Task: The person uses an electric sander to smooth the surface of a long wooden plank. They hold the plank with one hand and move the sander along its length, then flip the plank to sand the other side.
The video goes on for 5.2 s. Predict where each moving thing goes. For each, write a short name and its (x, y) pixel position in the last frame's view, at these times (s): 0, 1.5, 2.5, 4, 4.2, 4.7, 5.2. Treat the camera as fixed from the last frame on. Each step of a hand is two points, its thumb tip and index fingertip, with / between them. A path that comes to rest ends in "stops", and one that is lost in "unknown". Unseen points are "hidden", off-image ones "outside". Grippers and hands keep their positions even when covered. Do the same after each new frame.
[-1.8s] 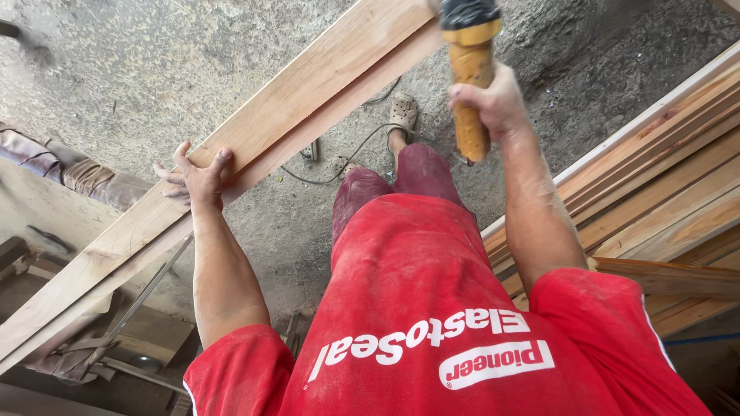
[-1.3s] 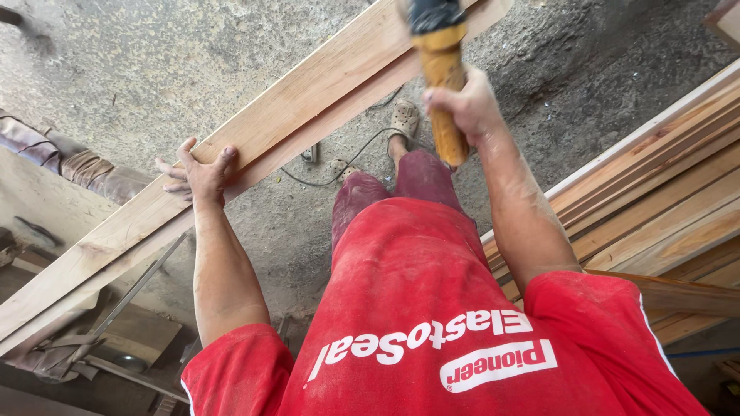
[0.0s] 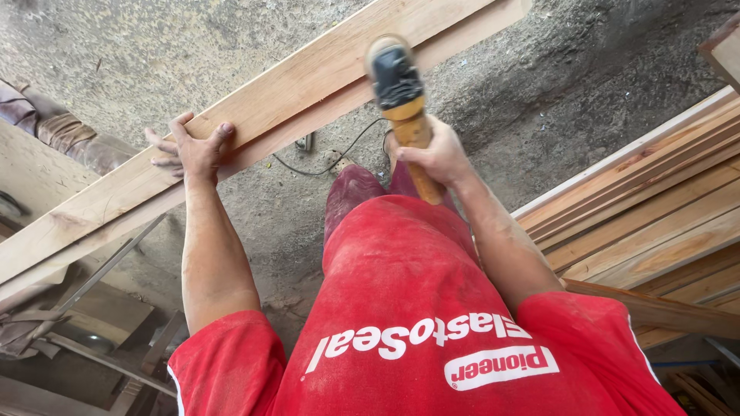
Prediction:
yellow and black electric sander: (408, 120) (475, 62) (467, 55) (480, 76) (415, 103) (270, 176) (199, 204)
left hand: (235, 127)/(193, 116) (232, 123)/(194, 114) (228, 124)/(188, 112) (230, 125)/(185, 111) (232, 117)/(190, 106) (132, 181)/(88, 179) (120, 191)/(77, 180)
right hand: (400, 150)/(404, 124) (450, 87)/(454, 67) (449, 87)/(452, 66) (461, 102)/(463, 83) (401, 128)/(406, 110) (263, 202)/(270, 184) (196, 229)/(205, 206)

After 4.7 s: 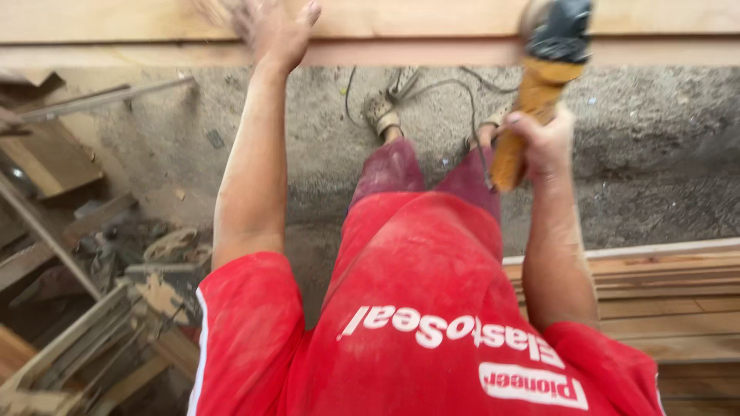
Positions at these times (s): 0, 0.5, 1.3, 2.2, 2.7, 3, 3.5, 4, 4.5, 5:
yellow and black electric sander: (542, 91) (420, 80) (467, 90) (411, 70) (574, 63) (589, 62) (459, 63) (673, 59) (590, 76) (655, 95)
left hand: (317, 9)/outside (293, 11)/outside (292, 20)/outside stops
right hand: (510, 117)/(517, 101) (398, 107)/(412, 87) (446, 111)/(457, 95) (395, 94)/(406, 78) (544, 77)/(552, 71) (557, 72)/(562, 66) (437, 86)/(449, 71) (647, 65)/(644, 62) (563, 95)/(568, 81) (626, 104)/(627, 95)

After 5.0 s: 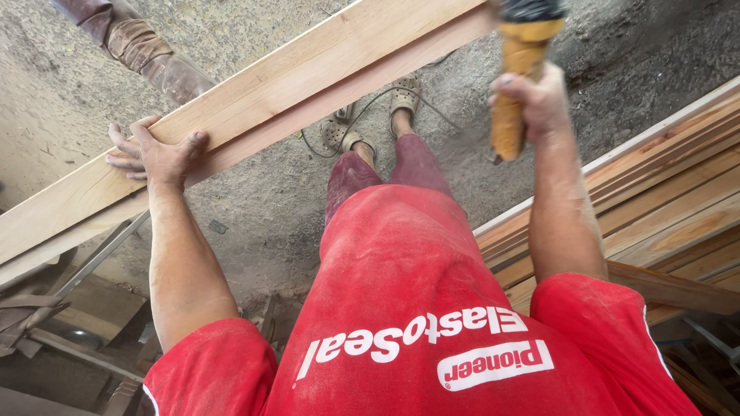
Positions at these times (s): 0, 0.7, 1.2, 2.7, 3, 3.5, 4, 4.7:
yellow and black electric sander: (524, 55) (435, 93) (619, 17) outside outside outside (449, 71) (203, 201)
left hand: (207, 134)/(156, 119) (205, 134)/(154, 121) (200, 128)/(156, 122) (201, 130)/(152, 122) (199, 132)/(151, 123) (198, 134)/(151, 123) (206, 125)/(160, 118) (96, 183)/(43, 175)
right hand: (501, 77)/(504, 62) (429, 123)/(431, 99) (601, 34)/(593, 24) outside (595, 0)/outside (636, 16)/(622, 3) (438, 100)/(437, 83) (204, 224)/(208, 204)

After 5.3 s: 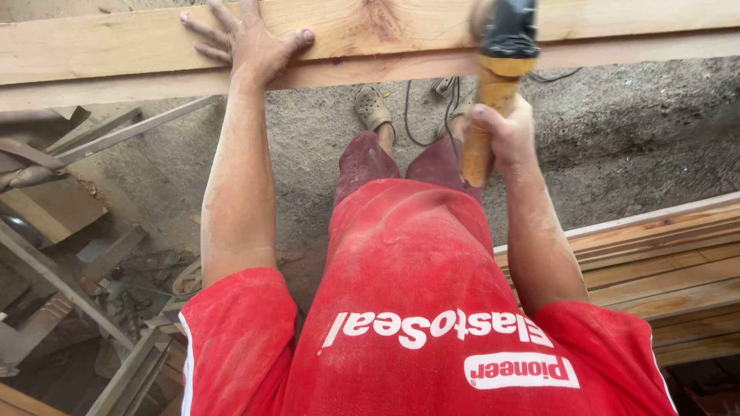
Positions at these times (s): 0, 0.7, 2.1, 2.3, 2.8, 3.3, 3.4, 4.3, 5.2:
yellow and black electric sander: (499, 87) (582, 97) (470, 79) (550, 72) (700, 72) (485, 88) (500, 84) outside outside
left hand: (309, 37)/outside (310, 44)/outside (309, 43)/outside (310, 44)/outside (310, 42)/outside (302, 32)/outside (322, 25)/outside (444, 53)/outside (447, 52)/outside
right hand: (479, 106)/(480, 96) (561, 108)/(556, 100) (454, 103)/(458, 87) (529, 89)/(532, 78) (674, 78)/(665, 70) (474, 113)/(477, 91) (488, 108)/(492, 90) outside outside

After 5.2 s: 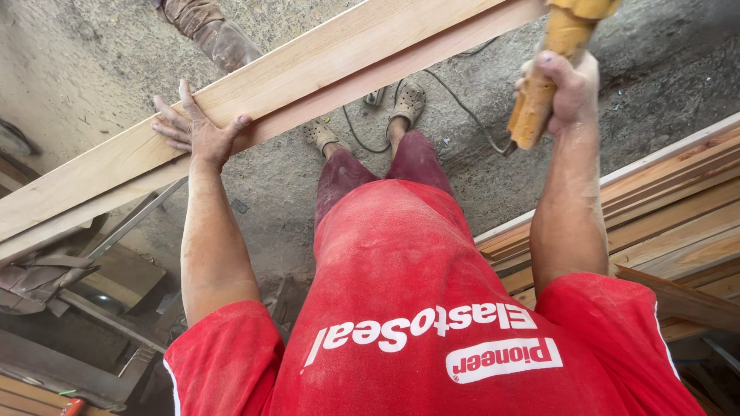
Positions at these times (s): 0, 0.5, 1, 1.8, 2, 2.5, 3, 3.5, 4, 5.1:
yellow and black electric sander: (567, 37) (432, 66) (453, 68) (132, 202) (147, 194) (221, 188) (97, 233) (93, 232) (135, 218) (185, 199)
left hand: (255, 121)/(182, 83) (255, 121)/(184, 83) (262, 106)/(204, 78) (85, 205)/(22, 194) (86, 204)/(24, 193) (78, 208)/(26, 197) (2, 213)/outside (27, 221)/outside (31, 217)/outside (55, 202)/outside
right hand: (535, 57)/(539, 44) (423, 99)/(430, 79) (446, 98)/(445, 82) (135, 223)/(143, 207) (147, 215)/(154, 199) (212, 202)/(224, 187) (94, 250)/(103, 235) (85, 250)/(102, 232) (124, 232)/(140, 215) (175, 219)/(191, 200)

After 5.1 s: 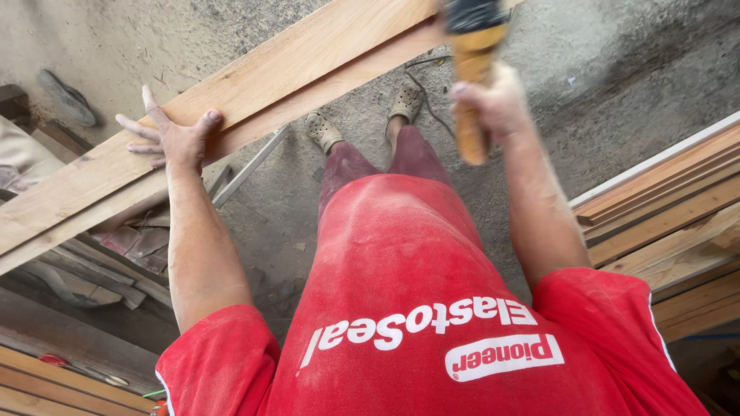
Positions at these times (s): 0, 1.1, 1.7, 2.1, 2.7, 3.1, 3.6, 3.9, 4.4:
yellow and black electric sander: (473, 60) (380, 69) outside (521, 5) outside (522, 6) (476, 24) (309, 111) (144, 200)
left hand: (224, 116)/(143, 89) (224, 116)/(146, 90) (223, 114)/(146, 89) (222, 118)/(147, 91) (221, 114)/(146, 91) (223, 111)/(147, 84) (223, 111)/(146, 89) (229, 138)/(175, 106) (145, 217)/(179, 197)
right hand: (457, 90)/(462, 70) (377, 101)/(381, 79) outside (508, 35)/(507, 18) outside (508, 39)/(507, 21) (462, 49)/(467, 41) (303, 133)/(310, 128) (143, 225)/(147, 208)

